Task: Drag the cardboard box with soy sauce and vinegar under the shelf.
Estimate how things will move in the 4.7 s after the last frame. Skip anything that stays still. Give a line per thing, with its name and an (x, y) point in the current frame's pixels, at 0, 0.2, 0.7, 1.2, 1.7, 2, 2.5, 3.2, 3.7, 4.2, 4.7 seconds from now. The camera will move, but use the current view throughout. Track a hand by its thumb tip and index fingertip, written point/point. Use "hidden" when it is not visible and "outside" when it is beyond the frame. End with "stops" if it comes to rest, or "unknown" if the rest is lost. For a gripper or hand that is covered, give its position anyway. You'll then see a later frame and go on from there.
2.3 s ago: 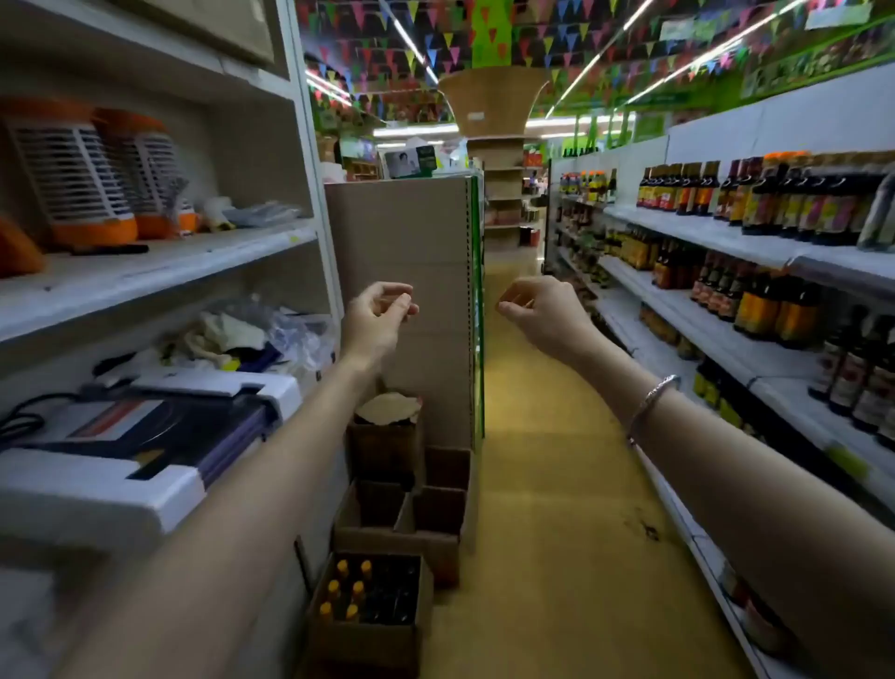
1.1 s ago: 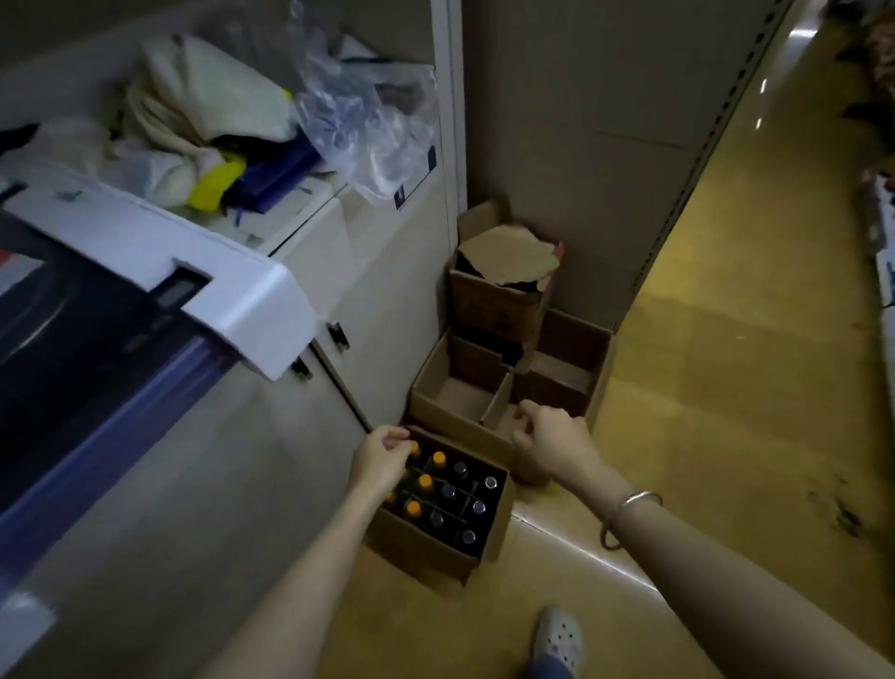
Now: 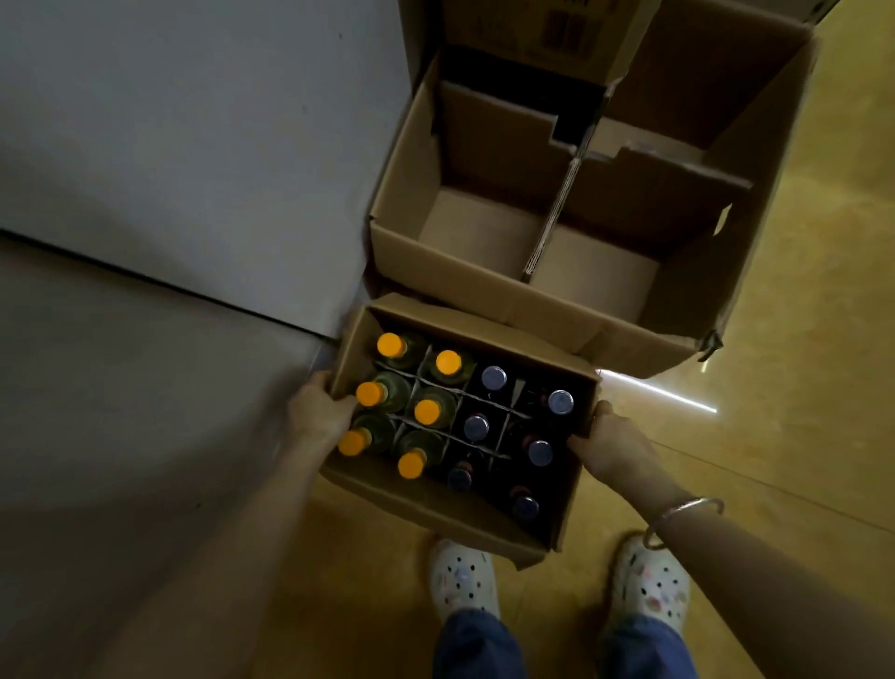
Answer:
small cardboard box of bottles: (459, 427) (458, 428) (453, 429) (455, 429) (457, 430) (456, 430) (455, 425) (519, 436) (577, 461) (574, 461) (636, 482)
dark soy sauce bottle with red neck label: (537, 452) (535, 452) (536, 450) (537, 453) (536, 452) (537, 452) (536, 448) (600, 477) (675, 499) (672, 499) (739, 526)
left hand: (352, 394)/(345, 381) (347, 390)/(354, 377) (331, 394)/(345, 391) (339, 397)/(346, 392) (341, 404)/(342, 401) (344, 439)/(307, 420) (429, 485)/(423, 484) (487, 502)/(492, 505) (561, 537)/(568, 538) (557, 536)/(564, 537) (638, 565)/(647, 560)
right hand: (569, 437)/(592, 415) (570, 433)/(591, 415) (559, 395)/(561, 349) (548, 356)/(526, 339) (539, 354)/(519, 349) (551, 364)/(529, 342) (537, 351)/(518, 346) (617, 375)/(602, 374) (687, 395)/(663, 394) (672, 401)/(650, 394) (740, 420)/(717, 412)

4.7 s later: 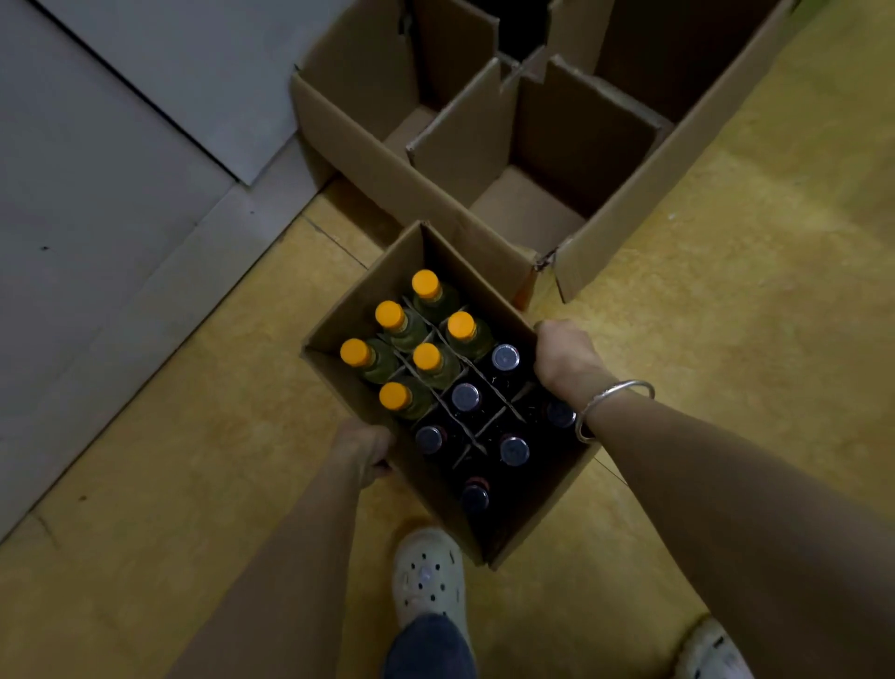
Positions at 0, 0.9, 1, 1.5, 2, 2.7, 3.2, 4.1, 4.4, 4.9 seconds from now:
small cardboard box of bottles: (450, 392) (688, 520) (703, 520) (688, 505) (738, 511) outside outside outside stops
dark soy sauce bottle with red neck label: (513, 451) (731, 626) (734, 627) (720, 614) (741, 616) outside outside outside outside outside
left hand: (395, 445)/(397, 436) (596, 529)/(604, 539) (607, 514)/(617, 525) (606, 476)/(598, 476) (640, 460)/(641, 470) (851, 423)/(830, 426) (861, 433)/(848, 428) outside outside outside
right hand: (551, 345)/(543, 339) (827, 540)/(800, 515) (846, 559)/(822, 531) (822, 519)/(819, 508) (878, 527)/(859, 518) outside outside outside outside outside

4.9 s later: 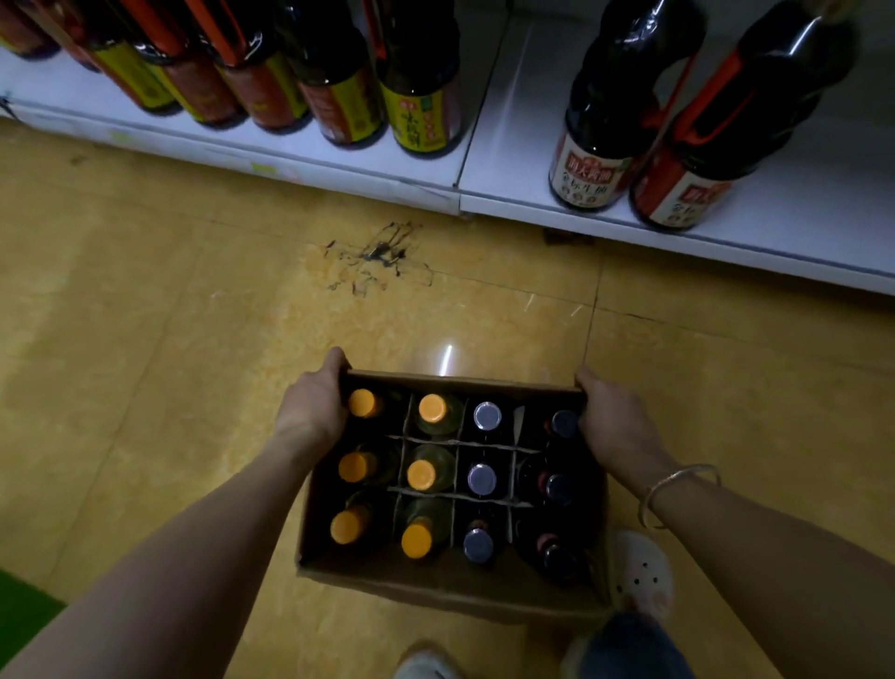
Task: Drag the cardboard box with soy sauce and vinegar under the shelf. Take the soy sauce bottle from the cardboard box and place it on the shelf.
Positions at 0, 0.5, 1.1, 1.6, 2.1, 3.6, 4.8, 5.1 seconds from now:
small cardboard box of bottles: (457, 490) (460, 422) (473, 322) (473, 309) (471, 306) (471, 238) (527, 216) (527, 216)
dark soy sauce bottle with red neck label: (552, 486) (550, 422) (559, 327) (560, 323) (555, 325) (556, 277) (560, 281) (564, 282)
left hand: (337, 390)/(345, 369) (340, 345)/(347, 319) (358, 248)/(364, 228) (367, 273)/(370, 199) (354, 290)/(349, 269) (369, 222)/(362, 183) (504, 308)/(503, 272) (592, 332)/(559, 309)
right hand: (597, 407)/(574, 382) (590, 343)/(580, 334) (599, 248)/(586, 242) (595, 269)/(578, 212) (578, 301)/(580, 227) (599, 249)/(600, 173) (590, 268)/(555, 252) (581, 271)/(543, 260)

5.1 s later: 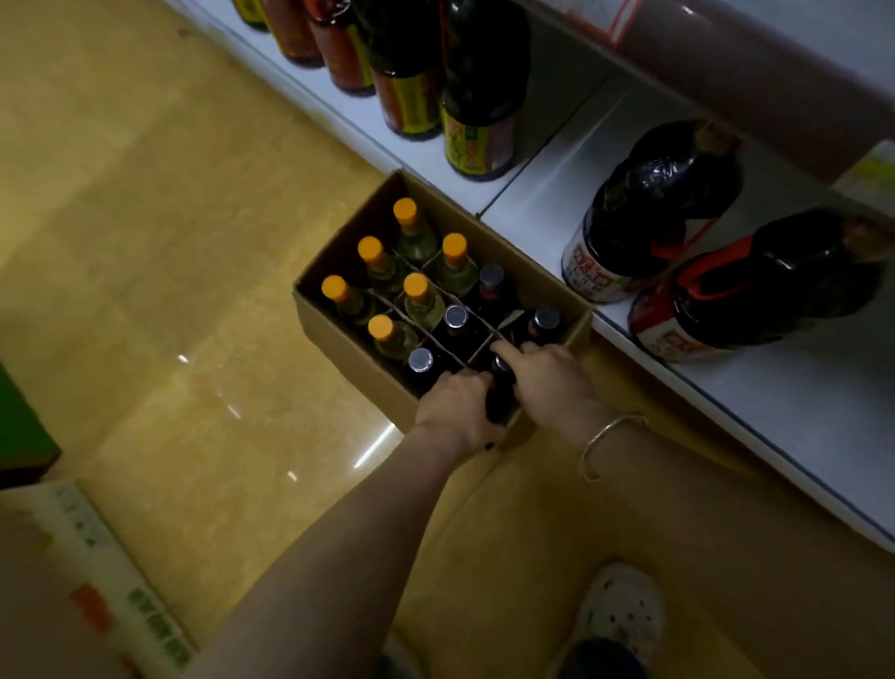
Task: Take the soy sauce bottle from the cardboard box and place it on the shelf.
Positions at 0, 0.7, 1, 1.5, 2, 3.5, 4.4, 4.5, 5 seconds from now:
dark soy sauce bottle with red neck label: (503, 367) (507, 363) (519, 335) (522, 281) (391, 37) hidden hidden hidden hidden
left hand: (502, 425)/(491, 386) (487, 386)/(474, 361) (524, 383)/(493, 302) (532, 334)/(491, 267) (493, 164)/(416, 92) unknown
right hand: (522, 365)/(498, 336) (505, 360)/(507, 344) (512, 315)/(539, 311) (524, 224)/(552, 228) (337, 86)/outside unknown

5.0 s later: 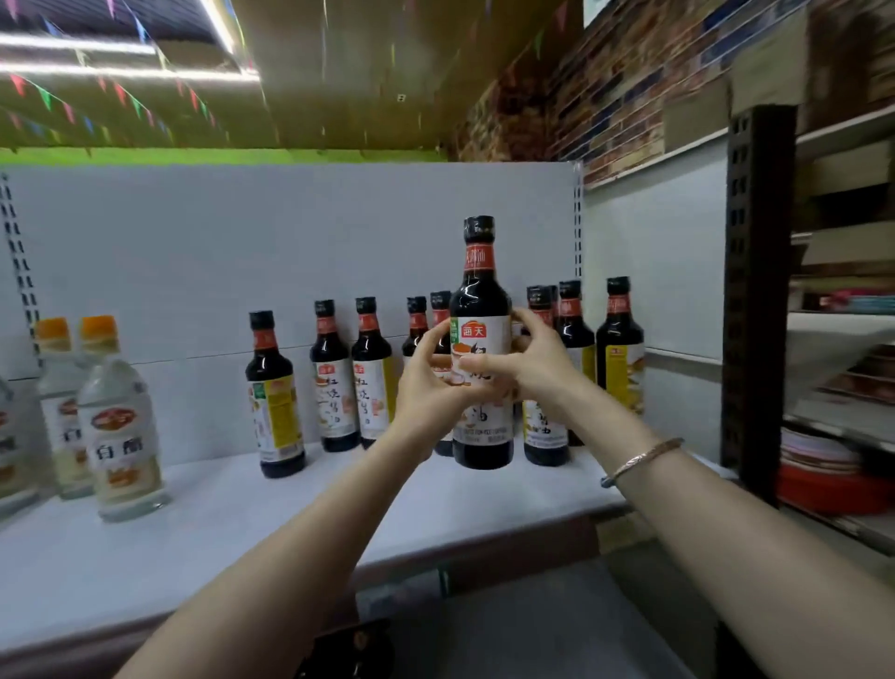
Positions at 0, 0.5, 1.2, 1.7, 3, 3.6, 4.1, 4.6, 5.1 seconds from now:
dark soy sauce bottle with red neck label: (481, 350) (498, 366) (470, 391) (422, 395) (229, 420) (222, 415) (226, 416) (247, 411) (248, 407)
soy sauce bottle with white and yellow label: (275, 399) (275, 399) (275, 399) (275, 399) (275, 399) (277, 398) (291, 402) (309, 400) (319, 399)
left hand: (506, 386)/(466, 320) (524, 397)/(488, 345) (493, 427)/(460, 376) (445, 431)/(413, 376) (244, 460)/(223, 405) (234, 457)/(217, 404) (240, 456)/(223, 399) (262, 448)/(240, 395) (265, 443)/(242, 397)
right hand: (457, 360)/(492, 308) (488, 377)/(502, 331) (460, 407)/(468, 357) (415, 413)/(432, 355) (272, 428)/(277, 401) (250, 430)/(284, 403) (284, 441)/(288, 395) (293, 446)/(308, 401) (306, 440)/(327, 388)

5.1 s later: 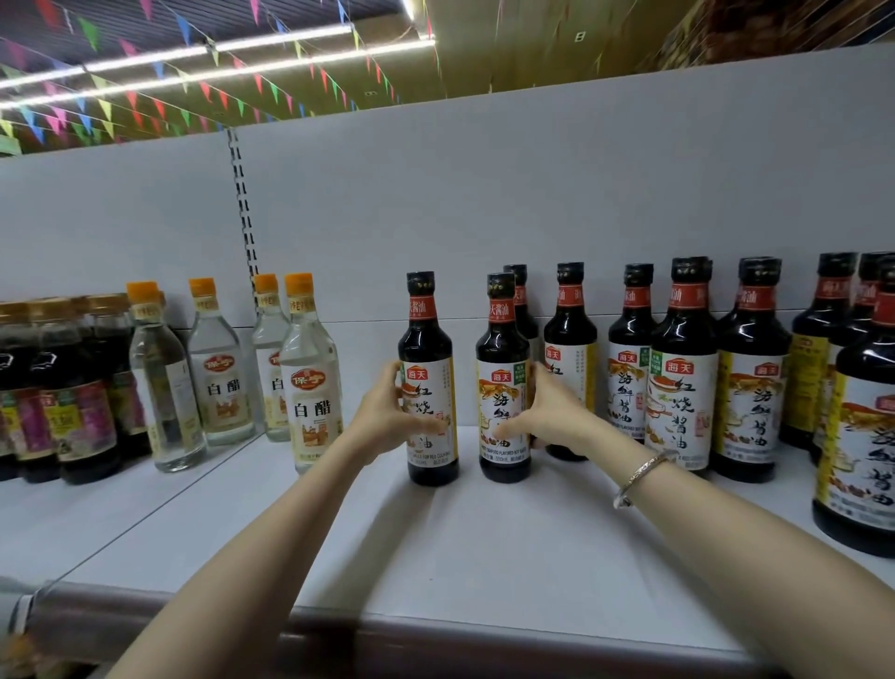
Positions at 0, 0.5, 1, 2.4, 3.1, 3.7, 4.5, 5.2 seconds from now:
dark soy sauce bottle with red neck label: (428, 384) (415, 386) (409, 389) stops
soy sauce bottle with white and yellow label: (503, 384) (479, 378) (464, 368) stops
left hand: (446, 429)/(423, 371) (433, 433)/(412, 377) (427, 437)/(404, 375) (535, 377)/(525, 336) (534, 388)/(502, 319) (529, 391)/(513, 321) (501, 384)/(499, 322) (486, 402)/(432, 342)
right hand: (489, 433)/(512, 372) (464, 423)/(485, 372) (448, 409)/(474, 369) (539, 386)/(604, 337) (534, 393)/(581, 353) (554, 383)/(591, 329) (547, 372)/(596, 312) (505, 413)/(509, 383)

